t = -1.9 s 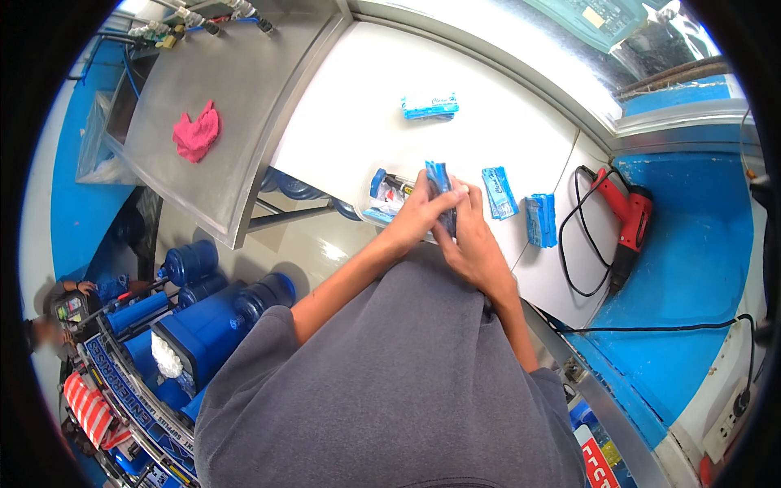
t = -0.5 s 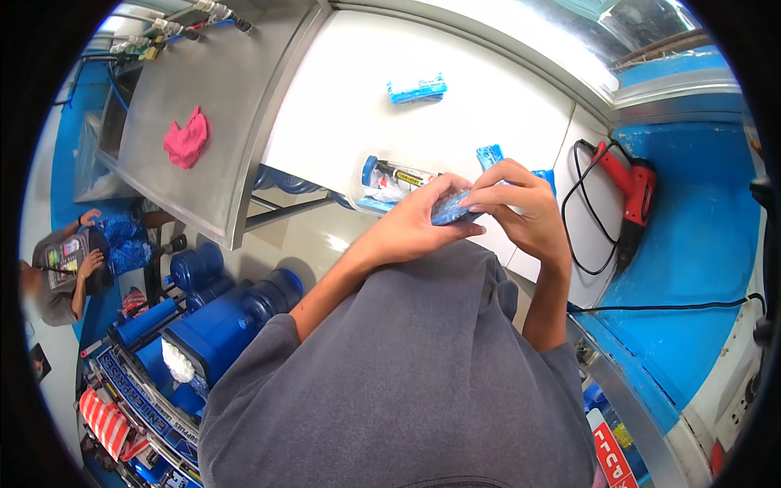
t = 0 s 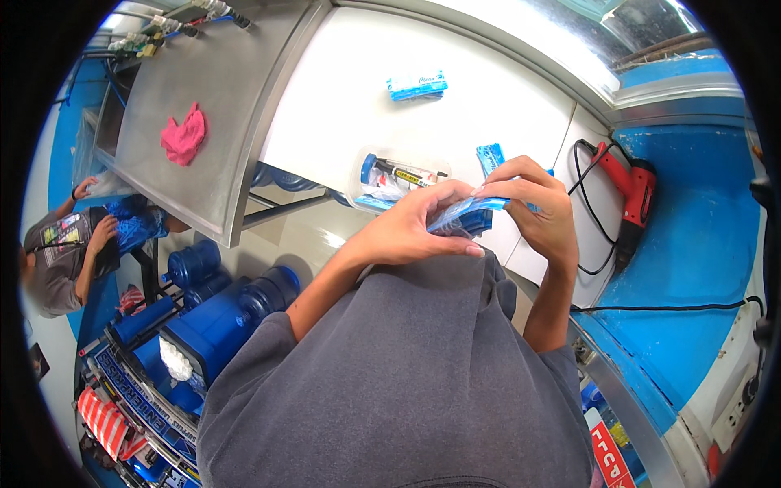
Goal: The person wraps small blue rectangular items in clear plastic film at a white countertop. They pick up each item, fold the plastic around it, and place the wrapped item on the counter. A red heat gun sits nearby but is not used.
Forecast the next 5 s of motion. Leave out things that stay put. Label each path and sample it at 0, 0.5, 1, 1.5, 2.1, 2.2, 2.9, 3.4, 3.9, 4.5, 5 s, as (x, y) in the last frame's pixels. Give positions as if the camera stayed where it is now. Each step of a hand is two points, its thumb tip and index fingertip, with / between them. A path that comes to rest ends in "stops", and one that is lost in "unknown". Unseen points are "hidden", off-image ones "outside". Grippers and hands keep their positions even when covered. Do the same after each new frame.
bundle of blue plastic seals: (461, 217) (455, 217) (448, 229) (439, 237) (436, 230) (436, 233) (428, 224) (410, 214) (410, 208) stops
small stack of blue seals: hidden hidden hidden hidden hidden hidden hidden (418, 72) (414, 74) (510, 116) (508, 116)
left hand: (473, 256)/(481, 203) (469, 248)/(478, 219) (468, 243)/(477, 230) (448, 215)/(472, 232) (433, 192)/(470, 232) (433, 191)/(470, 231) (425, 185)/(463, 222) (403, 179)/(445, 209) (402, 171)/(445, 201) stops
right hand: (487, 201)/(478, 191) (475, 197)/(472, 186) (468, 208)/(462, 199) (462, 212)/(455, 202) (462, 207)/(456, 198) (461, 211)/(456, 202) (414, 95)/(407, 67) (420, 87)/(422, 64) (426, 86)/(425, 65) (505, 123)/(517, 105) (502, 159)/(522, 149)

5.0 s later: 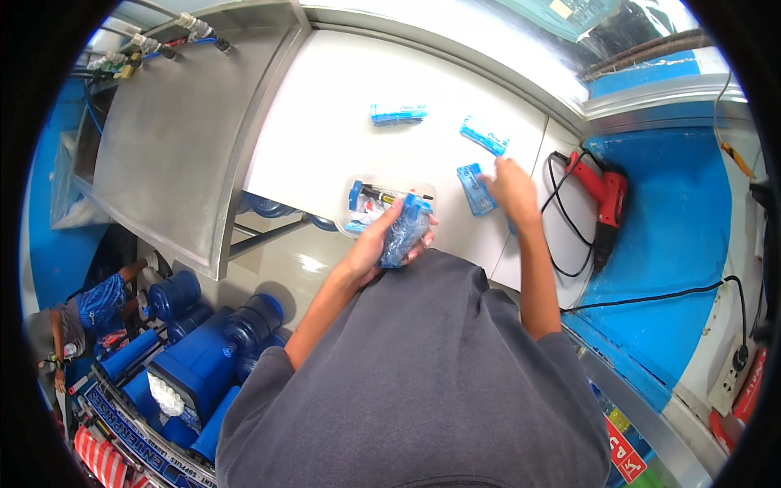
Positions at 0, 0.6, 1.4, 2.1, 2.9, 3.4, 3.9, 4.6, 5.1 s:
bundle of blue plastic seals: (405, 232) (406, 226) (399, 228) (404, 223) (398, 219) (435, 172) (443, 198) (414, 173) (405, 186)
thin stack of blue seals: (476, 189) (471, 182) (456, 211) (441, 237) (490, 135) (500, 208) (495, 219) (480, 178) (492, 129)
left hand: (396, 193)/(435, 222) (395, 188)/(434, 215) (398, 178)/(433, 206) (417, 208)/(441, 219) (401, 185)/(424, 206) (459, 173)/(457, 168) (467, 216)/(469, 189) (449, 193)/(440, 163) (430, 186)/(424, 171)
right hand: (480, 176)/(498, 166) (467, 193)/(487, 177) (450, 200)/(440, 184) (434, 214)/(431, 180) (498, 136)/(498, 138) (493, 181)/(488, 173) (475, 197)/(476, 168) (454, 201)/(466, 163) (487, 146)/(497, 122)

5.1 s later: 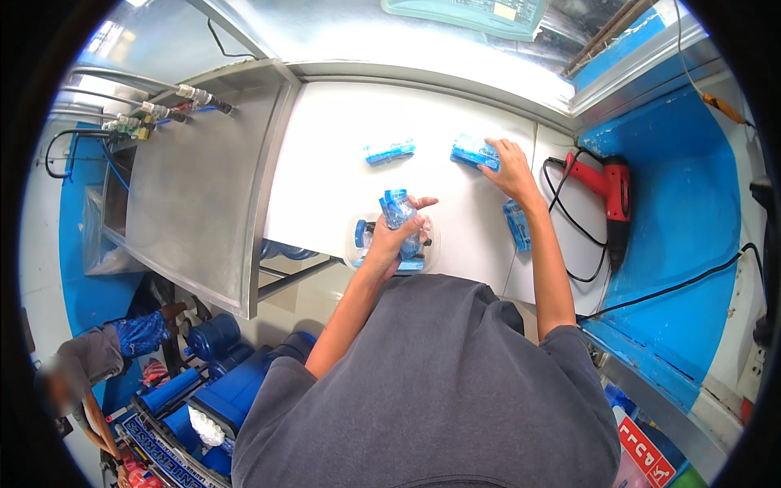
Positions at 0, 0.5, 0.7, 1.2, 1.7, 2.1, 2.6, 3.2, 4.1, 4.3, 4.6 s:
bundle of blue plastic seals: (400, 220) (401, 220) (388, 228) (363, 235) (374, 225) (402, 231) (414, 243) (413, 256) (438, 259) (440, 262) (440, 265)
few blue plastic seals: hidden hidden hidden (395, 149) (416, 155) (427, 240) (437, 249) (448, 253) (507, 234) (505, 234) (496, 232)
left hand: (422, 216)/(417, 203) (421, 217)/(419, 205) (403, 216)/(404, 208) (370, 220)/(376, 214) (351, 195)/(397, 199) (408, 224)/(436, 228) (434, 242)/(446, 245) (408, 222)/(445, 238) (459, 284)/(444, 234) (459, 288)/(443, 242) (455, 294)/(454, 252)
right hand: (482, 166)/(487, 140) (477, 170)/(482, 138) (436, 154)/(436, 121) (411, 156)/(408, 140) (433, 167)/(422, 142) (457, 243)/(433, 219) (456, 255)/(456, 204) (455, 247)/(452, 238) (515, 223)/(512, 214) (513, 222)/(509, 217) (506, 221)/(502, 218)

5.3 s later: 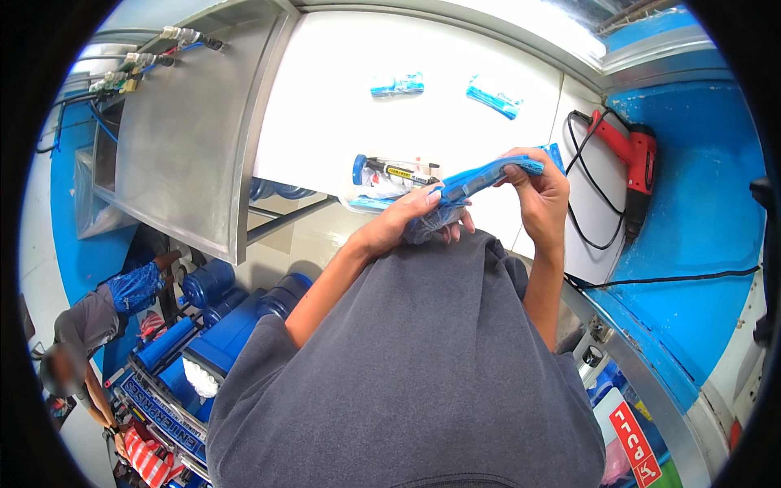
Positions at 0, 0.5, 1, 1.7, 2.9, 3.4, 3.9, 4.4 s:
few blue plastic seals: (488, 176) (495, 240) (492, 230) (491, 202) (483, 196) (476, 188) (470, 194) (463, 194)
left hand: (439, 194)/(466, 201) (448, 218)/(467, 217) (451, 228)/(465, 217) (441, 220)/(467, 218) (446, 204)/(466, 214) (445, 201)/(463, 216) (440, 193)/(465, 219) (437, 189)/(461, 218)
right hand: (505, 168)/(503, 162) (512, 240)/(510, 240) (512, 221)/(507, 215) (514, 184)/(512, 174) (495, 184)/(489, 176) (488, 174)/(483, 161) (485, 184)/(478, 170) (475, 191)/(470, 178)

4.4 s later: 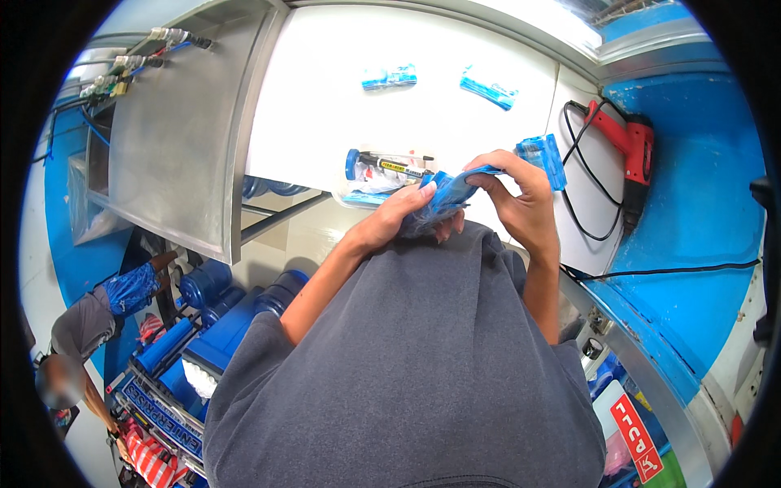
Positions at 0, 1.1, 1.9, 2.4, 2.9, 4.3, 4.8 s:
bundle of blue plastic seals: (428, 212) (444, 197) (437, 196) (435, 192) (433, 196) (442, 201) (444, 178)
left hand: (432, 182)/(457, 211) (436, 164)/(461, 196) (433, 153)/(464, 190) (429, 148)/(460, 189) (431, 151)/(458, 185) (469, 209)/(467, 208) (464, 184)/(457, 193)
right hand: (471, 183)/(466, 170) (472, 165)/(461, 150) (468, 161)/(462, 153) (459, 160)/(453, 151) (455, 174)/(448, 167) (455, 180)/(445, 171) (456, 151)/(448, 152)

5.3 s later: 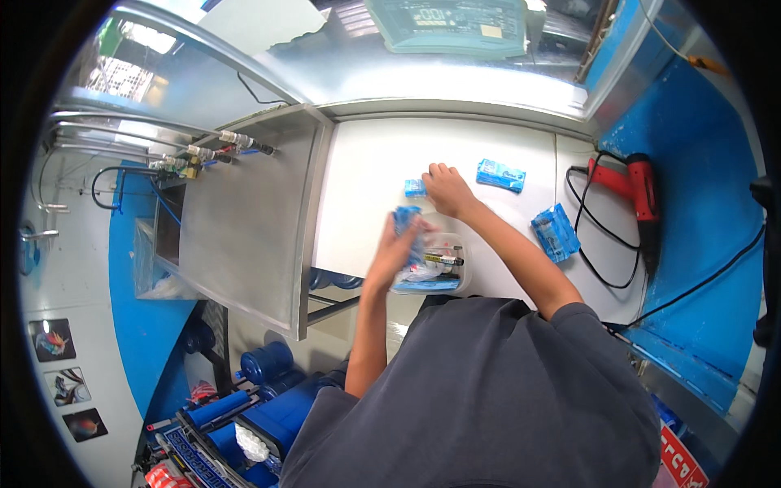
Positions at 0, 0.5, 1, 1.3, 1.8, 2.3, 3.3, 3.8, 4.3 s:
bundle of blue plastic seals: (409, 232) (434, 179) (424, 185) stops
stack of blue and clear seals: (417, 188) (499, 238) (509, 243) stops
small stack of blue seals: (500, 176) (500, 176) (505, 180) (500, 184) (503, 185) (482, 188) (478, 242) (521, 247) (598, 245)
thick stack of blue seals: (555, 233) (555, 233) (545, 225) (539, 233) (560, 224) (537, 213) (537, 217) stops
left hand: (419, 217)/(419, 217) (441, 187)/(429, 160) (500, 195)/(498, 167) (495, 198)/(490, 172) (498, 194)/(491, 175) (489, 182)/(488, 186) (482, 222)/(494, 221) (529, 226)/(534, 224) (522, 204)/(522, 193)
right hand: (430, 201)/(429, 182) (503, 255)/(506, 225) (543, 247)/(560, 223) (551, 249)/(554, 230) (554, 243)/(573, 223) (537, 220)/(541, 209) (475, 270)/(484, 203) (519, 250)/(512, 244) (593, 246)/(588, 243)

